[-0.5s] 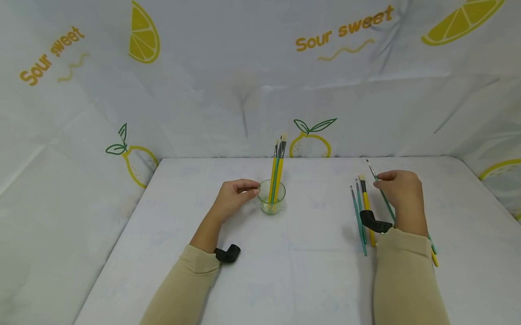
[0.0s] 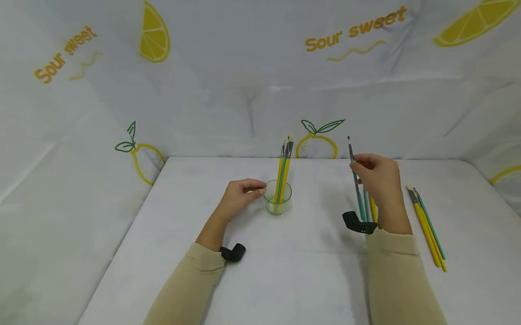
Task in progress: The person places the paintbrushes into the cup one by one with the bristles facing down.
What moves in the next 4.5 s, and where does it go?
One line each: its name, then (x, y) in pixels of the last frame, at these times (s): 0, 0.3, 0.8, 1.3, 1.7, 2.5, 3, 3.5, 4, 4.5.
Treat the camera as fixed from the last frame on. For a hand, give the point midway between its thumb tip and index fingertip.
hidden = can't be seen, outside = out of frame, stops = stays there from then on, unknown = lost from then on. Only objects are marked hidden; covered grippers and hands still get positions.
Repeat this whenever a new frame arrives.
green paintbrush: (357, 183) (328, 167) (307, 155) (293, 172) (290, 174) stops
right hand: (359, 159) (338, 148) (318, 142) (304, 155) (298, 161) (295, 163) (296, 163) (316, 164) (374, 174) (386, 208)

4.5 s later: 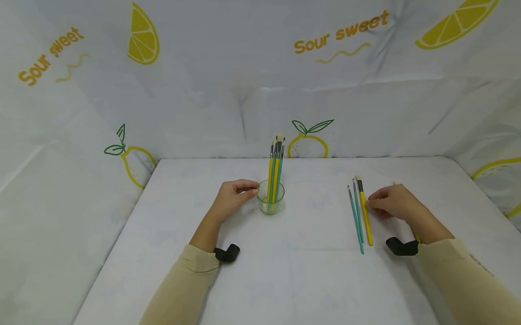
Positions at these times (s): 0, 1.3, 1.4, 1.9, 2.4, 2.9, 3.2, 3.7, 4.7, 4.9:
wide yellow paintbrush: (366, 210) (370, 205) (370, 199) (348, 174) (312, 156) (294, 152) (285, 164) (282, 172) (278, 174) (276, 174)
right hand: (374, 205) (376, 202) (375, 196) (354, 170) (318, 155) (300, 152) (292, 159) (289, 168) (283, 173) (283, 173)

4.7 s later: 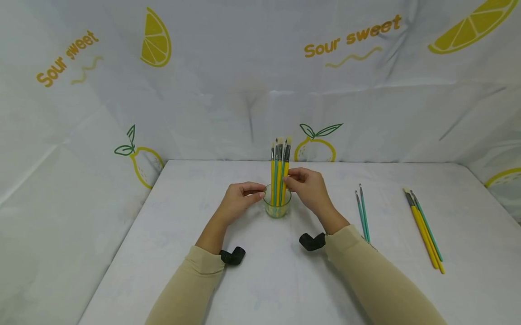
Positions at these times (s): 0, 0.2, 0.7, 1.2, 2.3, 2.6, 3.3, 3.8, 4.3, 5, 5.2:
thin green paintbrush: (365, 215) (365, 215) (365, 215) (365, 215) (365, 215) (365, 215) (367, 217) (370, 216) (369, 213) (353, 188) (343, 179)
right hand: (290, 177) (290, 176) (288, 176) (297, 174) (372, 201) (371, 204) (372, 207) (374, 208) (375, 202) (362, 168) (353, 166)

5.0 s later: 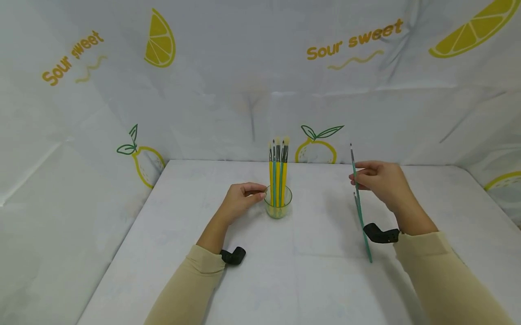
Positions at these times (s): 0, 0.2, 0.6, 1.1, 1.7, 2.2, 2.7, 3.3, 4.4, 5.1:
thin green paintbrush: (357, 187) (347, 177) (325, 171) (305, 161) (293, 170) (288, 177) stops
right hand: (363, 170) (354, 167) (332, 161) (312, 153) (300, 163) (295, 171) (293, 173) (291, 175) (384, 182) (423, 222)

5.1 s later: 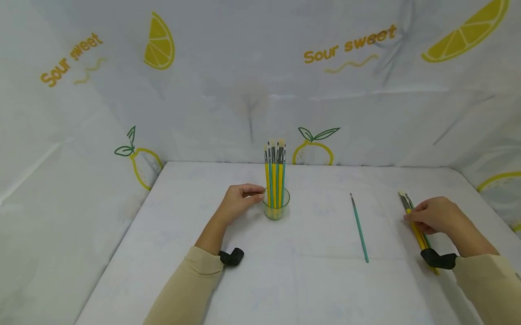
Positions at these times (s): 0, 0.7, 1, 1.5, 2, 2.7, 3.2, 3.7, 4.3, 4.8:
wide yellow paintbrush: (416, 232) (409, 229) (407, 228) (394, 209) (381, 195) (356, 182) (333, 160) (315, 155) (298, 158) (290, 167)
right hand: (418, 222) (418, 230) (415, 229) (399, 206) (384, 193) (362, 184) (338, 163) (318, 158) (301, 161) (294, 167)

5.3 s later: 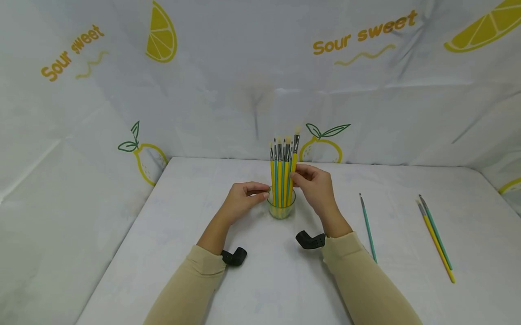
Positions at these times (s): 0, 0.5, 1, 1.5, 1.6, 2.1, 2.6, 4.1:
right hand: (298, 170) (294, 174) (293, 175) (293, 176) (293, 176) (293, 176) (295, 175) (369, 180)

